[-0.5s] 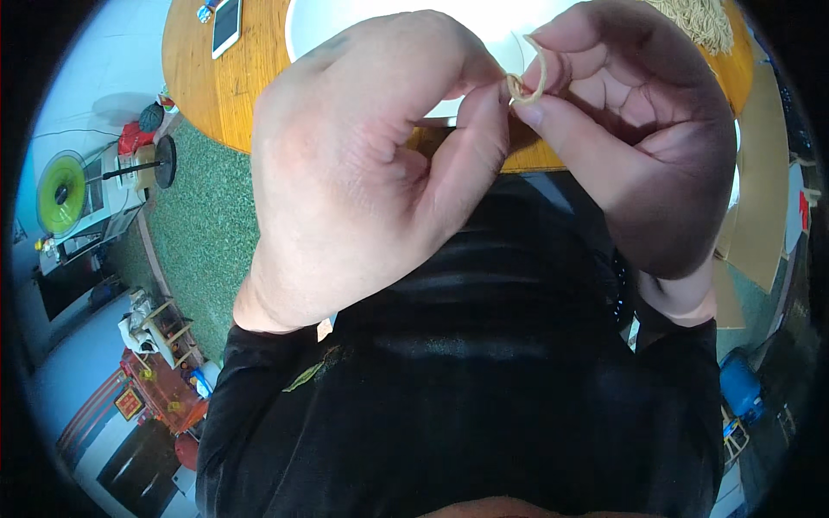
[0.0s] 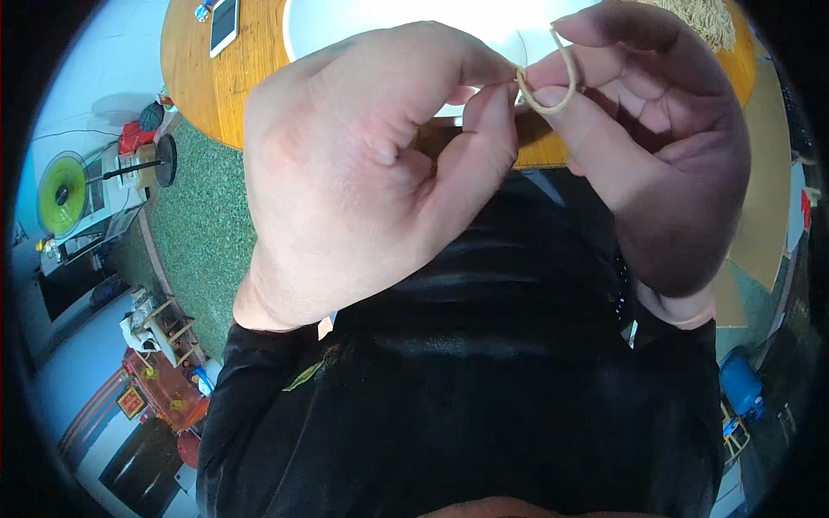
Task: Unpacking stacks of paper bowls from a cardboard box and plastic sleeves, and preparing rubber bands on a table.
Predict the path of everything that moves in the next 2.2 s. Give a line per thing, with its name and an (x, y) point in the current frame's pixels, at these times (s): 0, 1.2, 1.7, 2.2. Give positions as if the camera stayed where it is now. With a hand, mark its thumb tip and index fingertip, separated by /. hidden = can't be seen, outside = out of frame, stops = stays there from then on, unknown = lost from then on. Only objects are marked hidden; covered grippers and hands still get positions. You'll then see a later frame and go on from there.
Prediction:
left hand: (473, 107)/(481, 82) (525, 85)/(518, 61) (532, 97)/(526, 71) (515, 98)/(512, 81)
right hand: (538, 78)/(544, 18) (579, 116)/(584, 79) (598, 87)/(610, 57) (571, 105)/(561, 93)

